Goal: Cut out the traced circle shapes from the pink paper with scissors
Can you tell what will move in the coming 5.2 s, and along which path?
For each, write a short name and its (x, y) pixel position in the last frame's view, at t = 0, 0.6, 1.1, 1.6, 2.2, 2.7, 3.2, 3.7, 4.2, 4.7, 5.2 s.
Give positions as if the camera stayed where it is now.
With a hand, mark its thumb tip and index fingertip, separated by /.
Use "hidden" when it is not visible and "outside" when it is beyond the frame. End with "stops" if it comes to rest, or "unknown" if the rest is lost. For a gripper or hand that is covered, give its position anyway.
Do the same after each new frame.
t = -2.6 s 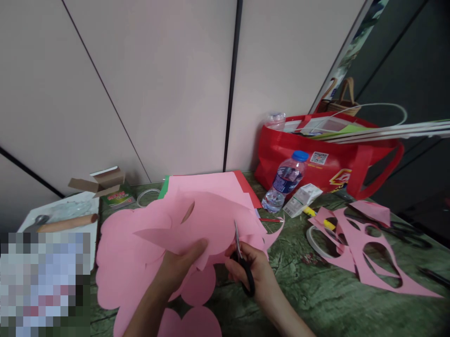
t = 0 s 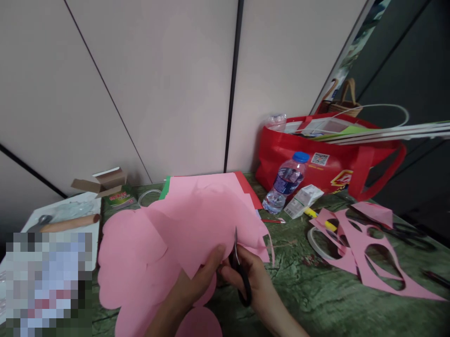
pink paper sheet with traced circles: (209, 229) (209, 229) (209, 230) (209, 230) (210, 228) (210, 227) (211, 226) (212, 225) (212, 224) (220, 223) (220, 223)
right hand: (220, 269)/(229, 270) (222, 269)/(226, 268) (220, 268)/(224, 268) (221, 270)/(226, 273) (220, 270)/(224, 272) (220, 271)/(222, 271) (220, 271)/(222, 272) (219, 269)/(224, 273) (216, 271)/(222, 274) (219, 274)/(218, 264) (220, 275)/(219, 268)

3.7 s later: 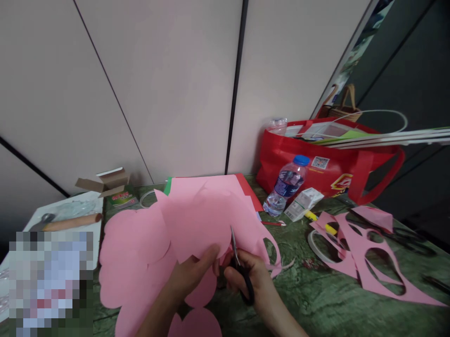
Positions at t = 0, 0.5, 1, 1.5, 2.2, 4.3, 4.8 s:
pink paper sheet with traced circles: (214, 226) (213, 225) (221, 224) (221, 224) (222, 224) (225, 222) (225, 225)
left hand: (216, 245)/(211, 275) (214, 243)/(213, 259) (217, 248)/(214, 272) (218, 249)/(214, 274) (218, 250)/(213, 275) (215, 246)/(208, 263) (220, 251)/(213, 271)
right hand: (220, 269)/(225, 274) (217, 272)/(223, 274) (220, 275)/(219, 264) (221, 275)/(219, 269) (219, 274)/(219, 268) (220, 270)/(221, 272) (222, 270)/(221, 266)

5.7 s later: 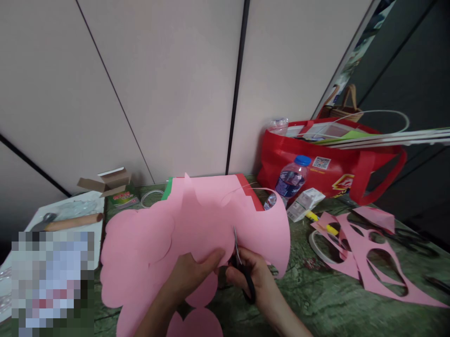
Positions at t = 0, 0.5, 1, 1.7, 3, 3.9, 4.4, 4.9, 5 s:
pink paper sheet with traced circles: (226, 225) (227, 225) (227, 225) (227, 227) (225, 234) stops
left hand: (218, 249)/(214, 265) (218, 248)/(214, 267) (217, 246)/(213, 266) (217, 239)/(217, 268) (220, 252)/(214, 259) unknown

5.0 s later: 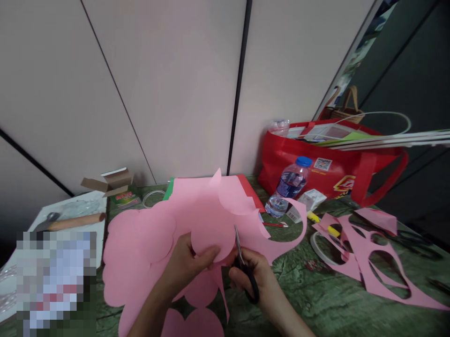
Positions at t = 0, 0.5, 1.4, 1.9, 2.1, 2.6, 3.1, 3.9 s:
right hand: (224, 268)/(230, 271) (224, 269)/(228, 272) (224, 279)/(228, 268) (223, 277)/(231, 269) (223, 278)/(228, 268) (222, 275)/(229, 271) stops

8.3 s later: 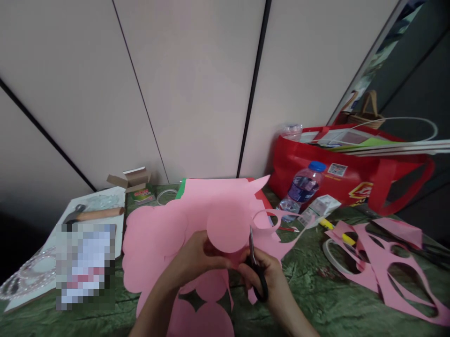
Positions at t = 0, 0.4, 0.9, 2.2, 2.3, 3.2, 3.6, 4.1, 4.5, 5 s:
left hand: (233, 265)/(235, 251) (237, 238)/(239, 236) (237, 238)/(233, 260) (236, 240)/(232, 262) (236, 240)/(233, 262) (235, 239)/(230, 259) (233, 237)/(228, 255) (231, 236)/(227, 258) (230, 232)/(226, 258) (238, 239)/(229, 260)

